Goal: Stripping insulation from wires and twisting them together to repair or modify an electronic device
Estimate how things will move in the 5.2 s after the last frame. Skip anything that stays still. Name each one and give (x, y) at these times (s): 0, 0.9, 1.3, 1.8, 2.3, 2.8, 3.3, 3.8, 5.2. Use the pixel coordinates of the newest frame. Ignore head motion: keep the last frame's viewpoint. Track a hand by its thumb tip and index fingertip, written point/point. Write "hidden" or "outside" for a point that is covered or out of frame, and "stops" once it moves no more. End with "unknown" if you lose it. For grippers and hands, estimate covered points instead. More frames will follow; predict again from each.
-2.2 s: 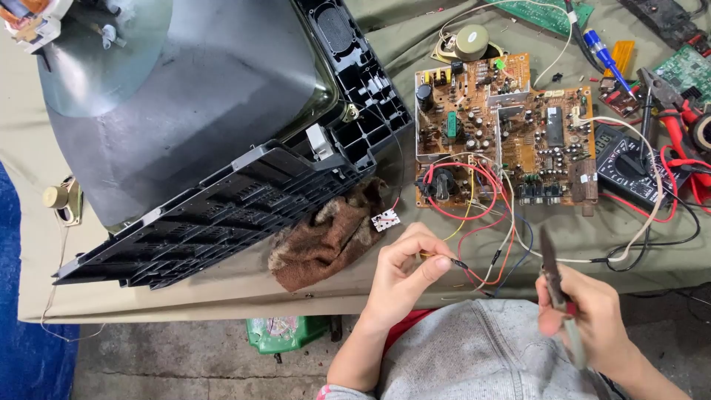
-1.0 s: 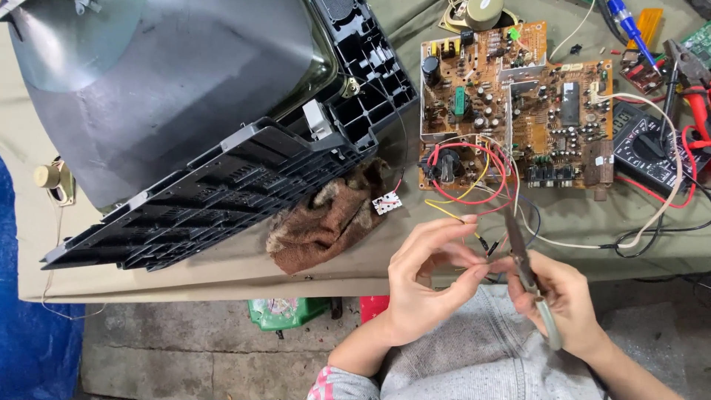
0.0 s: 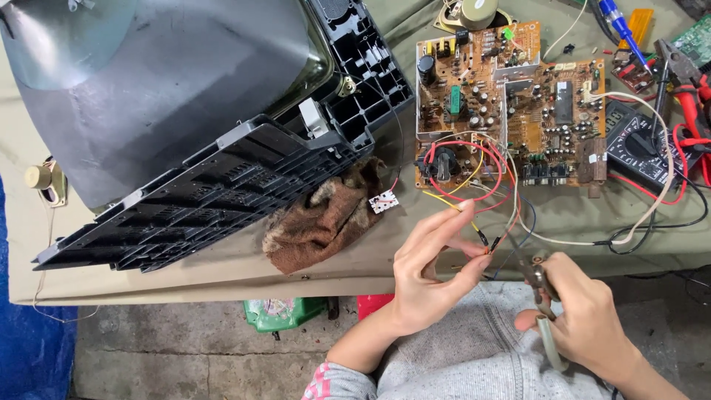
scissors with grey-green handles: (539, 287) (527, 291) (525, 283) (550, 293) (538, 296) (542, 302) (542, 308) (540, 308) (537, 313)
left hand: (486, 257)/(470, 214) (486, 260)/(473, 216) (490, 262)/(471, 218) (492, 264)/(477, 219) (492, 265)/(489, 238) (496, 273)/(491, 242) (500, 278)/(494, 240) (503, 283)/(493, 242) (492, 281)/(474, 237)
right hand: (518, 323)/(540, 291) (502, 321)/(541, 305) (497, 315)/(535, 290) (517, 315)/(556, 291) (520, 342)/(550, 301) (533, 345)/(551, 305) (566, 328)/(524, 293) (544, 345)/(543, 314) (525, 329)/(551, 314)

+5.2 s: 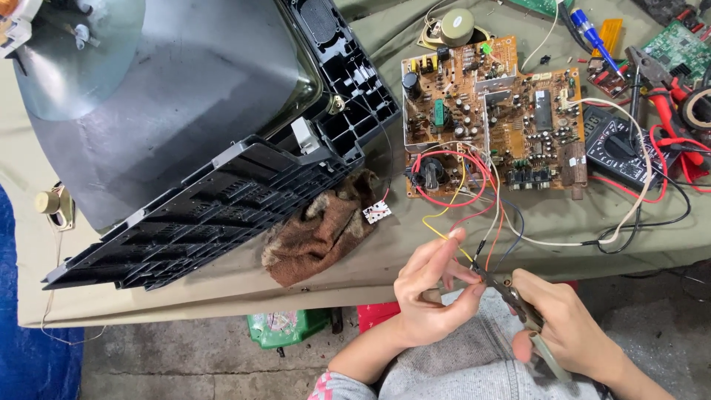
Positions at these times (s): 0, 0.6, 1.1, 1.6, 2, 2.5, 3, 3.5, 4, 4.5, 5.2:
scissors with grey-green handles: (524, 313) (520, 299) (525, 300) (539, 289) (526, 290) (506, 293) (663, 193) (646, 77) (625, 77) stops
bunch of thin coloured circuit board wires: (478, 238) (477, 236) (482, 238) (482, 238) (466, 242) (462, 240) (443, 239) (464, 240) (464, 244) (458, 242) (446, 255)
left hand: (476, 283)/(454, 241) (482, 285)/(456, 247) (487, 287)/(459, 250) (484, 289)/(467, 238) (434, 255)/(448, 241) (398, 228)/(398, 212) (393, 254)/(388, 215) (438, 257)/(404, 195) (446, 266)/(404, 205) (446, 270)/(374, 203) (438, 276)/(399, 251)
right hand: (512, 329)/(538, 314) (505, 341)/(519, 301) (498, 335)/(543, 306) (504, 306)/(566, 294) (494, 304)/(555, 290) (505, 320)/(520, 313) (632, 192)/(647, 194) (641, 103)/(664, 82) (483, 276)/(466, 264) (459, 269)/(467, 263) (450, 284)/(452, 283)

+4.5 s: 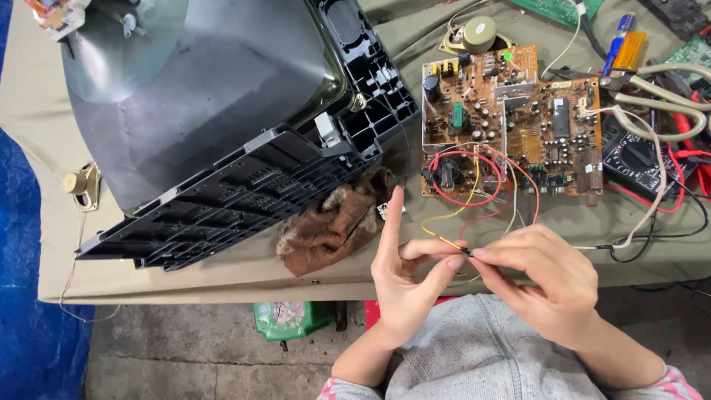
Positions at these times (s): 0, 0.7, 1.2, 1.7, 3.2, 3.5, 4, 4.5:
bunch of thin coloured circuit board wires: (472, 233) (460, 247) (467, 246) (482, 248) (539, 244) (536, 249) (524, 241) (503, 241)
left hand: (459, 259)/(393, 194) (450, 267)/(413, 242) (414, 253)/(399, 241) (452, 256)/(453, 253) (505, 277)/(507, 278) (516, 284)/(517, 282) (530, 284)/(525, 279) (514, 274)/(507, 226)
right hand: (472, 259)/(480, 253) (462, 274)/(463, 274) (481, 274)/(477, 280) (514, 298)/(531, 289) (541, 286)/(529, 265) (545, 275)/(535, 273) (509, 300)/(502, 290) (499, 275)/(512, 278)

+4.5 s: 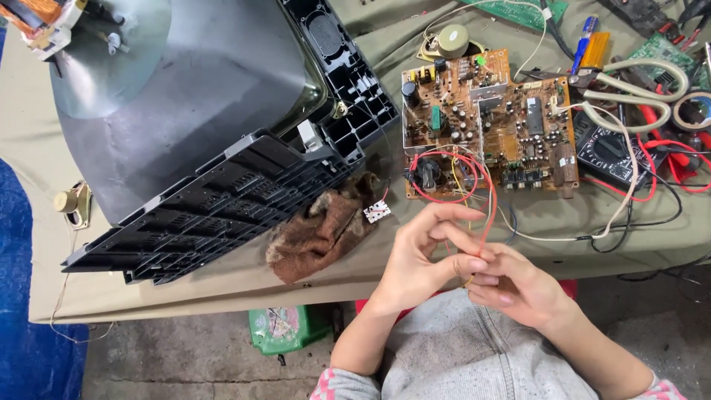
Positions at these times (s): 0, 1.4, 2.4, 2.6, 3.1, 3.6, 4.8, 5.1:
bunch of thin coloured circuit board wires: (478, 233) (508, 237) (504, 243) (502, 240) (494, 242) (485, 245) (459, 230) (465, 237)
left hand: (485, 263)/(477, 217) (492, 273)/(491, 268) (514, 292)/(511, 233) (494, 274)/(499, 238) (449, 255)/(475, 260) (463, 273)/(477, 260) (417, 255)/(417, 243) (430, 279)/(456, 256)
right hand: (477, 268)/(491, 271) (518, 252)/(518, 259) (485, 278)/(482, 272) (480, 276)/(475, 264) (468, 286)/(481, 295) (459, 282)/(488, 298) (621, 279)/(611, 294) (545, 300)/(525, 292)

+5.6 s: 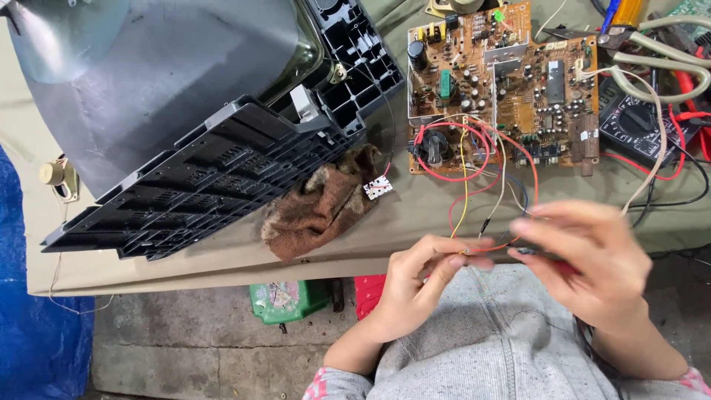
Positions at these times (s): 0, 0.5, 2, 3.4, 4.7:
scissors with grey-green handles: (642, 49) (642, 49) (642, 49) hidden (505, 292)
bunch of thin coloured circuit board wires: (483, 229) (486, 225) (479, 221) (472, 207) (456, 213)
left hand: (462, 259)/(473, 255) (474, 267)/(482, 264) (480, 259)/(488, 254) (459, 229)/(462, 231) (470, 253)/(467, 258)
right hand: (518, 249)/(522, 224) (474, 271)/(480, 259) (512, 265)/(500, 258) unknown

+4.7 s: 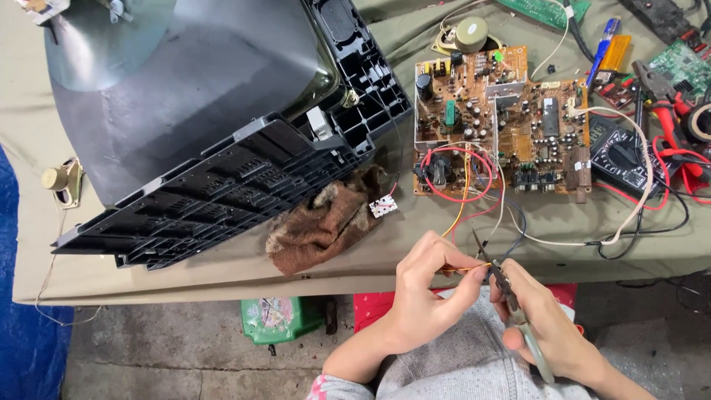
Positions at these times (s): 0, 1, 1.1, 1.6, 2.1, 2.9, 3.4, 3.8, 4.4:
scissors with grey-green handles: (511, 306) (517, 284) (566, 257) (556, 251) (539, 229) (516, 273) (579, 308) (599, 275) (552, 284)
bunch of thin coloured circuit board wires: (467, 228) (464, 223) (463, 224) (457, 236) (438, 235) (437, 230) (485, 251) (490, 236) (483, 240)
left hand: (480, 266)/(477, 271) (439, 258)/(440, 259) (426, 251)/(429, 252) (429, 275)/(432, 279) (407, 308)/(410, 307) (396, 282)/(400, 264) (454, 335)/(480, 324) (500, 281)/(508, 276) (451, 259)/(446, 266)
right hand: (514, 337)/(499, 309) (484, 310)/(531, 276) (526, 275)/(566, 258) (511, 263)/(525, 259) (486, 257)/(512, 259) (510, 285)/(507, 268) (512, 324)/(548, 320) (526, 277)/(563, 292) (504, 280)/(523, 286)

